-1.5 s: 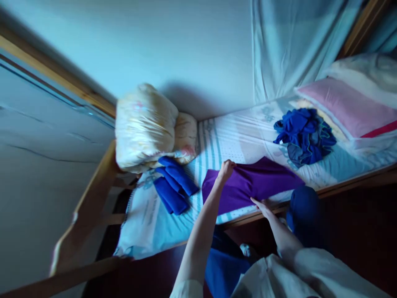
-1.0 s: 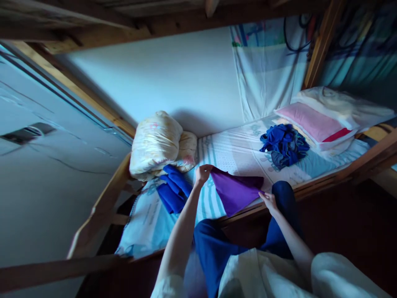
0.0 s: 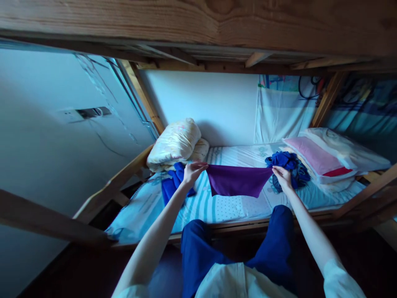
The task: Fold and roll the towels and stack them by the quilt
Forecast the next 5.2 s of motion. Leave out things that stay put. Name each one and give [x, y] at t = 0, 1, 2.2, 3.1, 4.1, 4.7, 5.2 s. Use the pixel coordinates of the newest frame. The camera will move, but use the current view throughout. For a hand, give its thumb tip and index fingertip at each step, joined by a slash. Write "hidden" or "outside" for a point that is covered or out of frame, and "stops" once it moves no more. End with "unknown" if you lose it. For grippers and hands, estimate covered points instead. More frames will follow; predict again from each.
purple towel: [238, 180] [235, 184] [236, 194] stops
left hand: [208, 165]/[206, 164] [211, 166]/[207, 167] [213, 214]/[214, 214] [221, 207]/[222, 201] [219, 181]/[219, 182] [225, 192]/[224, 187] [221, 187]/[220, 181]
right hand: [271, 168]/[271, 167] [258, 164]/[261, 164] [257, 206]/[258, 208] [249, 199]/[250, 193] [248, 202]/[248, 195] stops

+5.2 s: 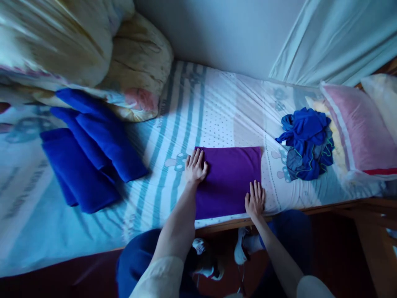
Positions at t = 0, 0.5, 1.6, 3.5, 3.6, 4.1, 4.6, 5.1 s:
purple towel: [228, 181] [230, 179] [229, 180] [236, 201] [235, 199] [234, 194] [235, 191] [232, 187]
left hand: [206, 162]/[203, 149] [206, 161]/[202, 149] [203, 182]/[199, 168] unknown
right hand: [249, 192]/[250, 180] [248, 154]/[251, 144] [258, 196]/[260, 185] [273, 230]/[271, 229] [269, 221]/[268, 219] [262, 217]/[261, 210] [261, 209]/[261, 206] [260, 200]/[260, 197]

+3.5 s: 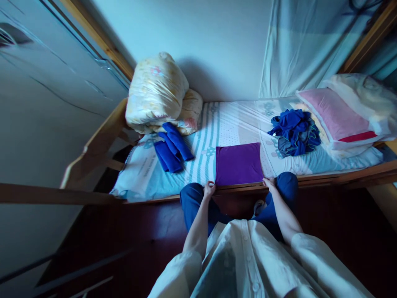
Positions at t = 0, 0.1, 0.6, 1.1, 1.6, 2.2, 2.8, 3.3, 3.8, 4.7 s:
right hand: [265, 181]/[265, 182] [263, 177]/[262, 177] [260, 178]/[259, 175] [257, 171]/[257, 170] [260, 172]/[260, 171] [260, 173]/[260, 172] [262, 172]/[262, 170] [256, 179]/[252, 172] [254, 176]/[251, 172] [258, 178]/[255, 177]

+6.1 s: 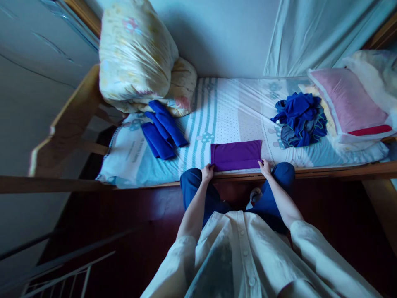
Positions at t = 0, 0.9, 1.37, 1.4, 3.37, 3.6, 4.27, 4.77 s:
left hand: [212, 165]/[213, 167] [213, 166]/[213, 169] [213, 166]/[212, 167] [213, 166]/[212, 167] [219, 166]/[221, 167] [219, 171]/[221, 172] [213, 171]/[214, 168] [212, 164]/[212, 168]

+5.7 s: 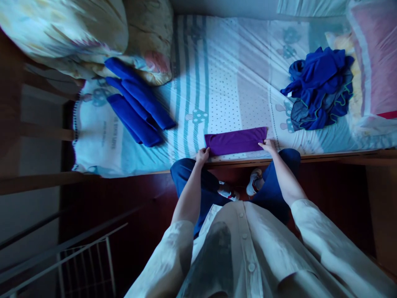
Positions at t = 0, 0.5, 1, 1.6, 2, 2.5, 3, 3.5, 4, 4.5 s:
left hand: [208, 147]/[208, 152] [209, 147]/[208, 152] [214, 157]/[217, 150] [220, 150]/[223, 143] [221, 154]/[224, 149] [216, 162]/[221, 155] [210, 150]/[208, 148] [210, 146]/[207, 147] [221, 164]/[221, 160] [222, 155]/[223, 143]
right hand: [258, 143]/[261, 144] [258, 142]/[261, 144] [260, 148]/[258, 141] [249, 147]/[246, 140] [250, 150]/[248, 145] [257, 156]/[253, 152] [258, 145]/[262, 140] [256, 142]/[261, 141] [262, 140]/[264, 139] [250, 143]/[251, 145]

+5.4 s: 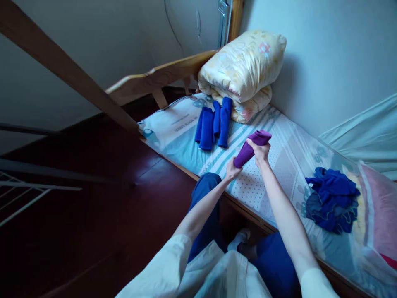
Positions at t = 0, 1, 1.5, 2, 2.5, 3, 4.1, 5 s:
purple towel: [249, 149] [223, 127] [221, 128] [215, 129] stops
dark blue towel: hidden hidden hidden hidden hidden [318, 208] [318, 226] [299, 250]
left hand: [240, 167]/[239, 159] [222, 147]/[218, 142] [221, 145]/[214, 141] [220, 160]/[206, 149] [240, 206]/[247, 196] [244, 202]/[249, 193] [244, 225]/[253, 213] [274, 293]/[267, 285]
right hand: [247, 137]/[251, 137] [207, 118]/[213, 115] [205, 119]/[212, 113] [217, 135]/[229, 125] [296, 206]/[297, 203] [305, 218]/[306, 214] [280, 234]/[279, 226] outside

